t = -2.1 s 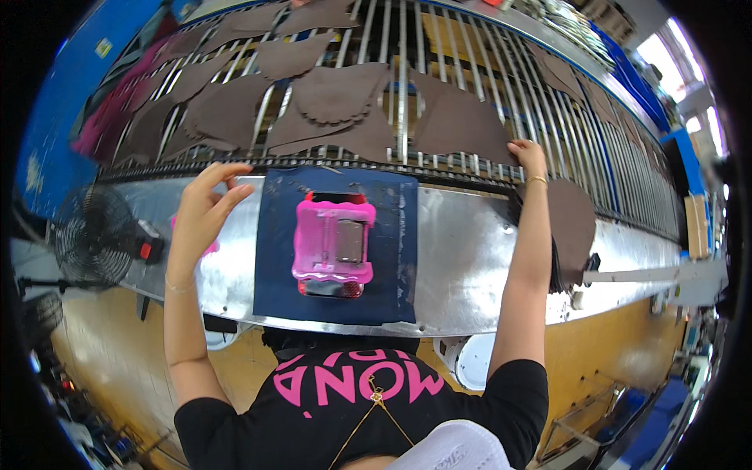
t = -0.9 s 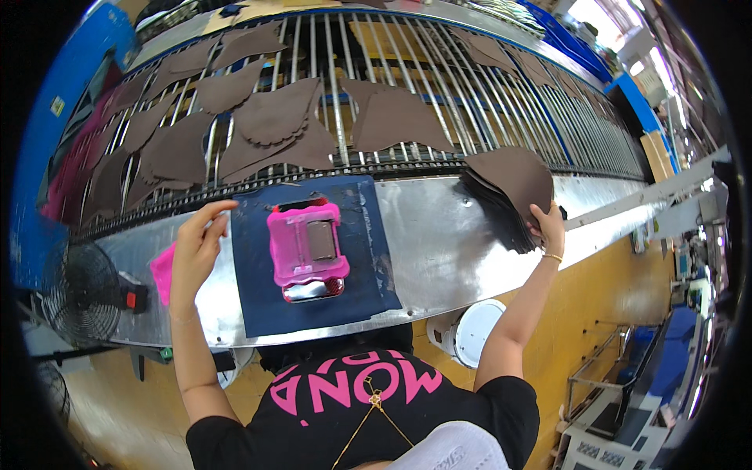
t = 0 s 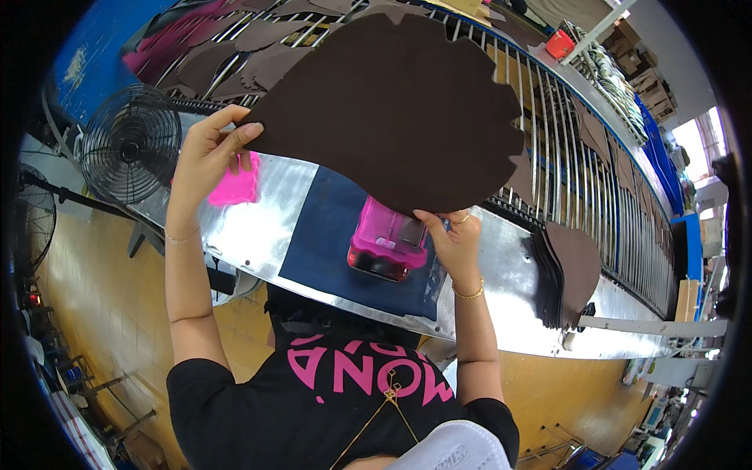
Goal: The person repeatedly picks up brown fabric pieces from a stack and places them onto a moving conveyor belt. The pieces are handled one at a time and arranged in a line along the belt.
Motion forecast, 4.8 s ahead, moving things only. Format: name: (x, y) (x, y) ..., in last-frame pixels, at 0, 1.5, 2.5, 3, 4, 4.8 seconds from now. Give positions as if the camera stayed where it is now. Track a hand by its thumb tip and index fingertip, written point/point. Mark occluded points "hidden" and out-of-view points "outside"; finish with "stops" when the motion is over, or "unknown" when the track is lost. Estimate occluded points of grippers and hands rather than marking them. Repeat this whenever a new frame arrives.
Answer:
brown scalloped fabric piece: (394, 112) (520, 131) (482, 122) stops
brown scalloped fabric piece: (573, 264) (573, 264) (575, 261) (574, 260) (578, 166) (415, 162)
left hand: (256, 128)/(260, 125) (521, 72)/(531, 34) (333, 119)/(336, 90) (335, 148)/(338, 109) (387, 154)/(390, 114) (300, 166)/(297, 162)
right hand: (418, 217)/(423, 205) (516, 176)/(522, 172) (568, 298)/(575, 311) (567, 295)/(571, 311) (591, 250)/(591, 242) (452, 233)/(450, 230)

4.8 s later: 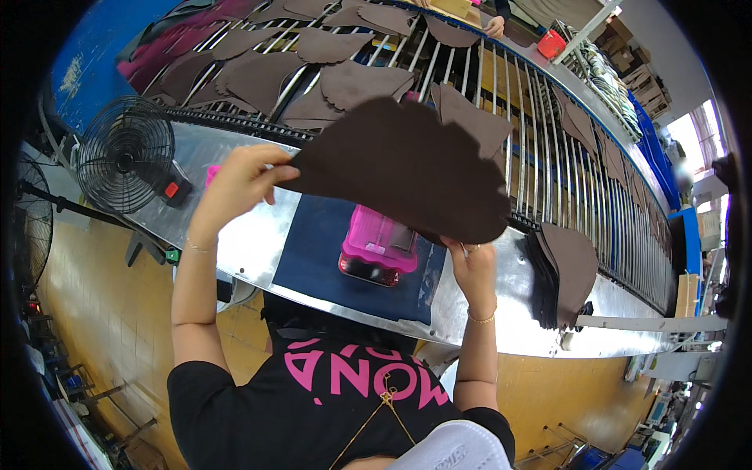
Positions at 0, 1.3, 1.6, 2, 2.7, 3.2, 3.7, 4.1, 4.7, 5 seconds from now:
brown scalloped fabric piece: (405, 168) (490, 98) (431, 57) (422, 61) (406, 58) stops
brown scalloped fabric piece: (571, 264) (571, 264) (571, 264) (571, 264) (569, 264) (572, 264) (503, 133) (392, 113) (495, 256) (559, 299)
left hand: (293, 174)/(290, 170) (447, 109)/(448, 110) (411, 77)/(410, 72) (407, 69)/(409, 73) (321, 83)/(332, 80) (327, 131)/(338, 124) (372, 149)/(377, 132) (244, 136)/(246, 129) (384, 214)/(386, 205) (506, 268)/(543, 218)
right hand: (445, 238)/(443, 236) (632, 297)/(640, 289) (571, 286)/(577, 281) (572, 298)/(577, 295) (562, 302)/(571, 313) (576, 294)/(579, 296) (534, 237)/(530, 231) (411, 218)/(421, 205) (492, 292)/(499, 286) (590, 329)/(587, 332)

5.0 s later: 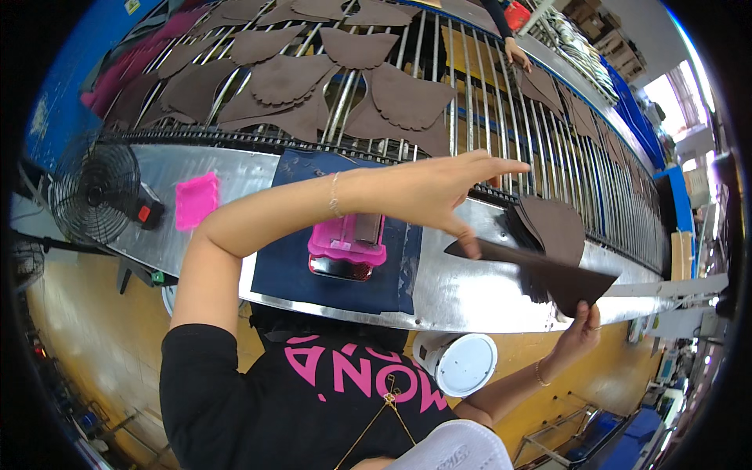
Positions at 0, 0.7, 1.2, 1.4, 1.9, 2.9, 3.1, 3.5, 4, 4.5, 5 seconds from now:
brown scalloped fabric piece: (546, 273) (452, 112) (420, 114) (423, 117) (419, 114) (407, 107) stops
brown scalloped fabric piece: (555, 227) (555, 227) (556, 227) (560, 231) (503, 121) (424, 224) (468, 255) (525, 184) (493, 136) (482, 135) (482, 135)
left hand: (477, 250)/(512, 192) (412, 109)/(414, 103) (390, 104)/(379, 99) (393, 97)/(376, 89) (373, 123)/(372, 98) (325, 198)/(325, 192) (374, 216)/(371, 209) (394, 159)/(399, 138) (254, 158)/(258, 141) (277, 152)/(283, 135) (273, 169)/(278, 153)
right hand: (582, 301)/(580, 304) (574, 270)/(586, 268) (555, 275)/(571, 283) (568, 275)/(576, 279) (526, 222)/(530, 215) (463, 262)/(458, 253) (498, 284)/(497, 279) (515, 239)/(523, 226) (486, 155)/(489, 153) (559, 264)/(570, 273) (555, 267)/(570, 271)

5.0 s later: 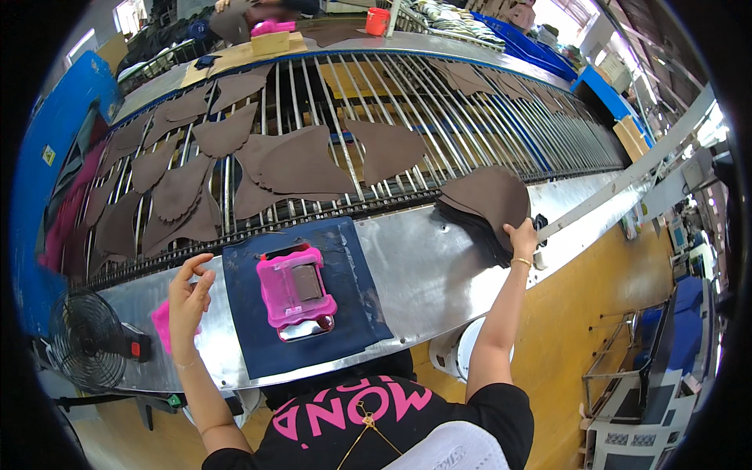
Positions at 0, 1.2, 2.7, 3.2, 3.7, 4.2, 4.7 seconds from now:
brown scalloped fabric piece: (491, 197) (244, 258) (394, 157) (387, 157) (387, 157) (387, 157) hidden
brown scalloped fabric piece: hidden (500, 199) (500, 199) (490, 197) (492, 199) (491, 197) (343, 135)
left hand: (213, 273)/(212, 257) (175, 297)/(176, 294) (173, 296)/(163, 281) (185, 277)/(184, 261) (199, 281)/(201, 271) (203, 283)/(206, 274) (231, 254)/(216, 223)
right hand: (509, 226)/(525, 221) (322, 266)/(313, 257) (429, 165)/(433, 155) (516, 214)/(529, 215) (505, 238)/(526, 237) (514, 230)/(524, 227) (427, 197)/(419, 189)

